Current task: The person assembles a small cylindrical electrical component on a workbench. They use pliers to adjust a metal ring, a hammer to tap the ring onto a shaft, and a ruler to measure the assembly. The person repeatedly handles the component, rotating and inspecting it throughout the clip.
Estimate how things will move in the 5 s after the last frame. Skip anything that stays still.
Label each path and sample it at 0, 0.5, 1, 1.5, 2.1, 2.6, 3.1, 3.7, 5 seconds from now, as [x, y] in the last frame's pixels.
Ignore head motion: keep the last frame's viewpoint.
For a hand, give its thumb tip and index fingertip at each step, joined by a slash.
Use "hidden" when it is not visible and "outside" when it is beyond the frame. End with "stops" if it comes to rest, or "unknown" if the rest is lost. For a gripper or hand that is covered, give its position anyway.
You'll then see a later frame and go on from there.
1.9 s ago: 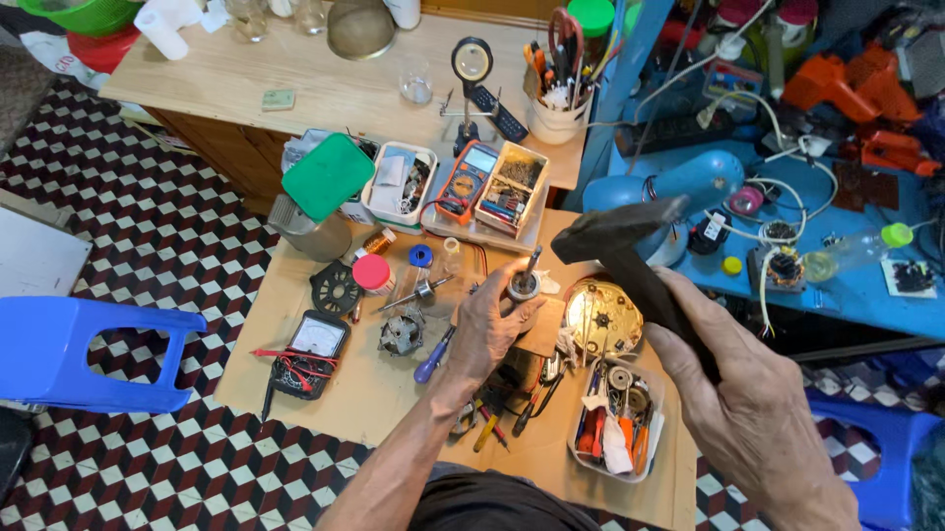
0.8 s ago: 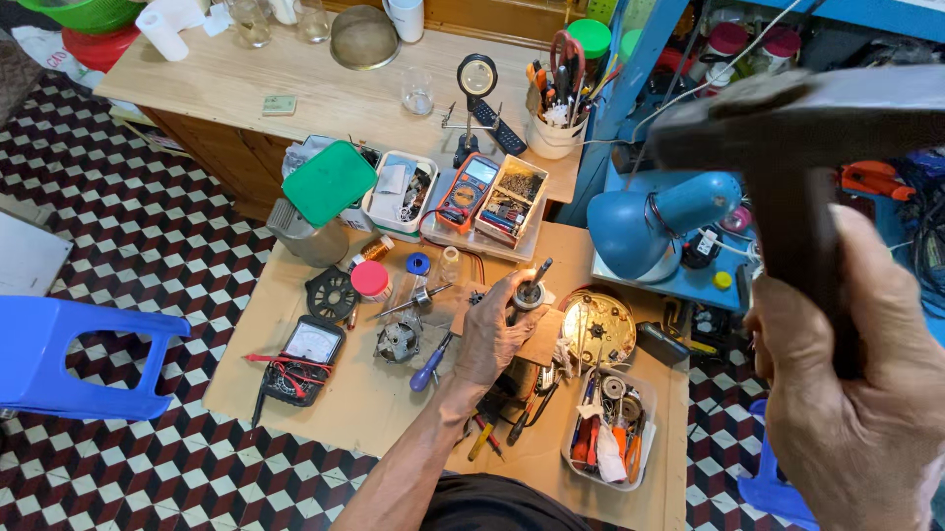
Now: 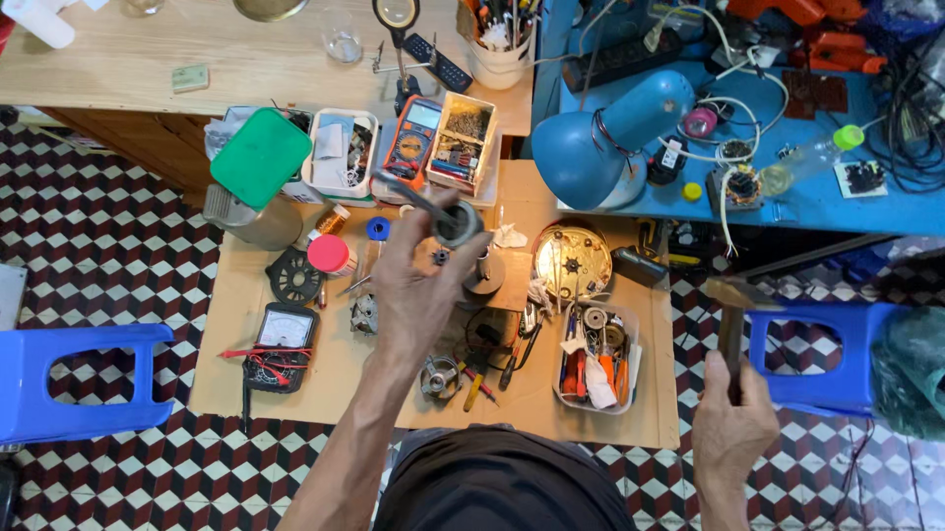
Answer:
hammer with dark wooden handle: [731, 333] [656, 385] [639, 401] [641, 379] stops
metal rotor on steel shaft: [456, 224] [433, 323] [433, 350] [381, 364] [399, 250] [380, 245] [358, 193] [469, 344] [465, 329]
left hand: [480, 245]/[451, 200] [425, 323]/[427, 305] [422, 347]/[426, 337] [365, 352]/[373, 349] [397, 227]/[406, 224] [382, 216]/[389, 215] [350, 183]/[366, 184] [463, 337]/[469, 330] [456, 322]/[462, 319]
right hand: [715, 352]/[720, 352] [636, 375]/[670, 360] [652, 342]/[667, 332] [571, 324]/[587, 305] [492, 61]/[522, 32] outside outside [569, 325]/[562, 316] [580, 315]/[586, 313]

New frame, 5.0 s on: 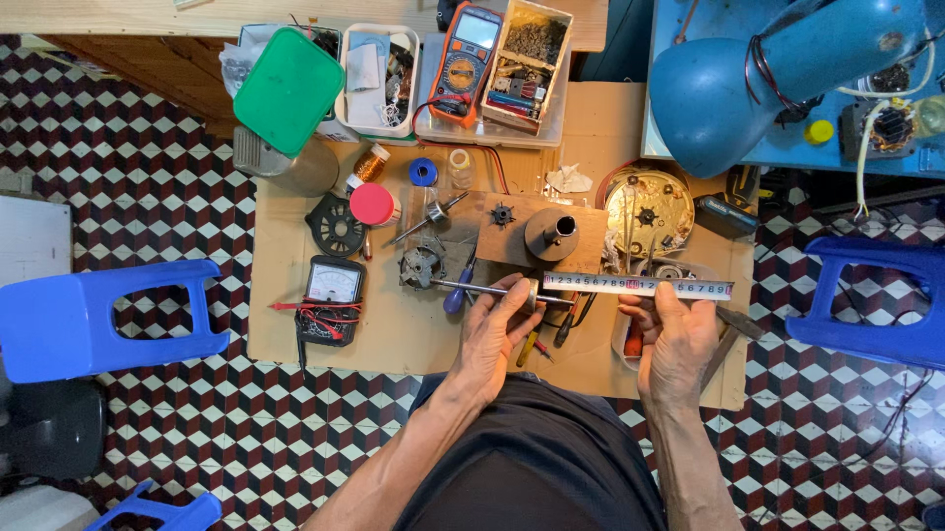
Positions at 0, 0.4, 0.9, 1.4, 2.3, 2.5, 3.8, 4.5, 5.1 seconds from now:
hammer with dark wooden handle: [723, 347] [723, 347] [723, 347] [727, 351] [732, 358] [735, 353] [754, 205] [754, 197] outside
metal rotor on steel shaft: [529, 295] [523, 294] [520, 291] [501, 288] [552, 216] [553, 216] [566, 213] stops
white measuring-tape ruler strip: [636, 286] [625, 285] [621, 283] [672, 300] [605, 294] stops
left hand: [520, 289]/[523, 282] [516, 286]/[516, 279] [514, 284]/[514, 277] [502, 284]/[495, 266] [578, 237]/[561, 190] [579, 241]/[561, 190] [593, 235]/[577, 186] [588, 231]/[576, 180] [598, 240]/[582, 178]
right hand: [667, 286]/[671, 281] [653, 284]/[656, 280] [650, 285]/[651, 279] [688, 292]/[689, 292] [715, 344]/[742, 355] [708, 330]/[732, 334] [738, 276]/[761, 181] [734, 255]/[768, 154] [884, 327]/[897, 308]

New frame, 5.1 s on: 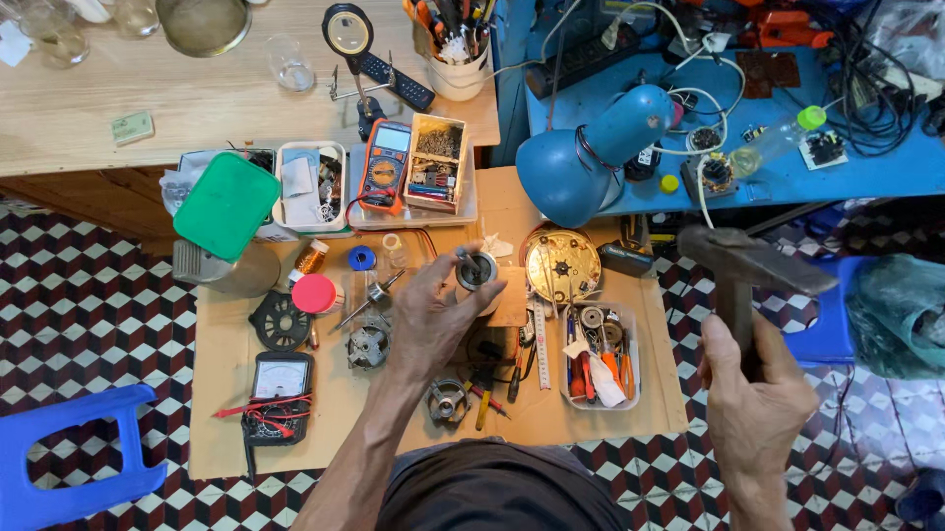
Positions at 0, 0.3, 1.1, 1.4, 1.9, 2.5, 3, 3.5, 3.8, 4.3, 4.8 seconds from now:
hammer with dark wooden handle: [735, 302] [692, 381] [616, 358] stops
metal rotor on steel shaft: [474, 270] [396, 296] [456, 375] [450, 362] [461, 349] [470, 341] [475, 342] [502, 351] [512, 355] [534, 339] [576, 309]
small black finned plastic ring: [561, 267] [561, 267] [561, 267] [557, 264] [548, 342] [526, 348] [529, 350] [541, 363] [552, 371] [578, 364] [612, 339]
left hand: [498, 288]/[476, 242] [399, 307]/[385, 269] [445, 367]/[458, 368] [437, 356]/[451, 353] [457, 348]/[463, 339] [468, 342]/[467, 328] [473, 344]/[472, 327] [503, 361]/[501, 338] [509, 364]/[508, 339] [512, 342]/[524, 325] [548, 286]/[560, 290]
right hand: [710, 318]/[717, 303] [675, 377]/[688, 378] [567, 266]/[572, 254] [543, 250]/[550, 244] [551, 332]/[549, 322] [543, 345]/[537, 338] [540, 351]/[537, 337] [551, 360]/[545, 354] [563, 373]/[559, 363] [590, 369]/[592, 353] [619, 347]/[626, 339]

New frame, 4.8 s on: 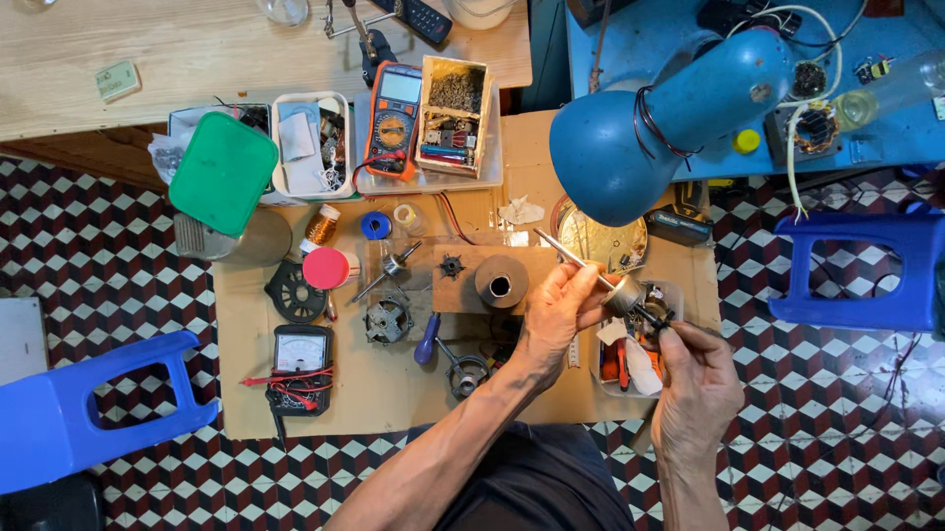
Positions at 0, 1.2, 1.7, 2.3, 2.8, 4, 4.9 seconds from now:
metal rotor on steel shaft: [622, 294] [613, 271] [621, 275] [640, 347] [563, 350] [547, 348] [537, 349]
small black finned plastic ring: [661, 323] [659, 288] [670, 291] [689, 343] [593, 347] [567, 346] [556, 351]
left hand: [588, 267]/[603, 268] [588, 257]/[587, 246] [594, 261]/[594, 258] [623, 340]/[632, 323] [555, 359]/[560, 329] [541, 363]/[540, 323] [531, 371]/[530, 322]
right hand: [671, 339]/[679, 329] [666, 309]/[672, 298] [678, 307]/[681, 292] [706, 348]/[700, 331] [609, 350]/[601, 339] [595, 357]/[587, 338] [580, 364]/[575, 345]

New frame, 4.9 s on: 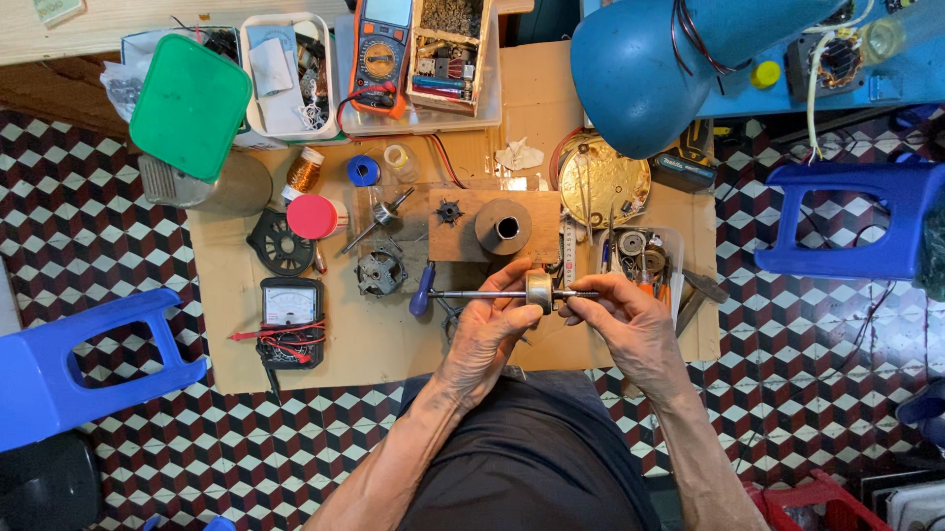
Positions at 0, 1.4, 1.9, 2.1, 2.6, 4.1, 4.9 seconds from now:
hammer with dark wooden handle: [688, 311] [688, 311] [688, 311] [688, 311] [688, 311] [685, 314] [666, 338]
metal rotor on steel shaft: [537, 292] [479, 316] [499, 281] [510, 281] [526, 287] [510, 288] [487, 284]
small black finned plastic ring: [555, 294] [494, 314] [514, 278] [525, 280] [544, 288] [526, 288] [493, 286]
left hand: [532, 313]/[529, 264] [470, 317]/[480, 304] [495, 291]/[495, 267] [506, 290]/[507, 264] [527, 305]/[517, 272] [510, 295]/[508, 269] [465, 269]/[489, 268]
right hand: [581, 306]/[574, 288] [601, 148]/[600, 159] [626, 176]/[613, 189] [580, 272]/[561, 266] [568, 295]/[557, 282] [667, 289]/[691, 300] [646, 327]/[635, 343]

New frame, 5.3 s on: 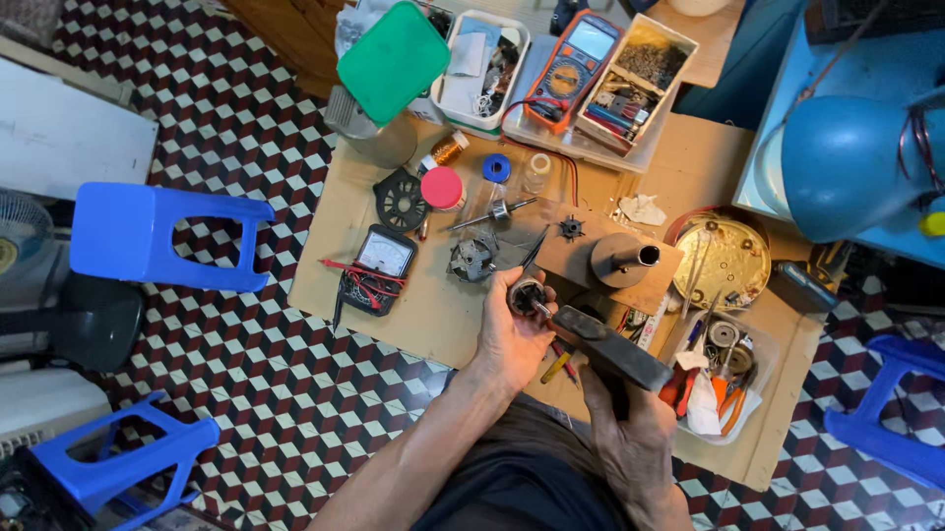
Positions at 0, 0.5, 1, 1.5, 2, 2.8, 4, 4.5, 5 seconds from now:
hammer with dark wooden handle: [608, 369] [596, 350] [599, 354] [805, 438] [817, 484] [829, 465] stops
metal rotor on steel shaft: [526, 298] [531, 294] [520, 302] [547, 290] [587, 327] [608, 345] [619, 355] [619, 365] [608, 371]
small black finned plastic ring: [530, 301] [534, 296] [524, 305] [558, 292] [600, 330] [623, 351] [633, 358] [636, 372] [622, 375]
left hand: [514, 272]/[536, 279] [521, 274]/[541, 280] [510, 268]/[532, 276] [531, 275]/[553, 269] [571, 320]/[590, 314] [596, 339]/[616, 330] [610, 350]/[625, 359] [609, 372]/[620, 353] [601, 370]/[611, 365]
right hand: [587, 375]/[602, 345] [596, 362]/[603, 330] [592, 373]/[605, 345] [784, 421]/[804, 424] [808, 455]/[847, 465] [660, 389]/[670, 356] [643, 378]/[642, 355] [640, 392]/[649, 368] [628, 394]/[630, 374]

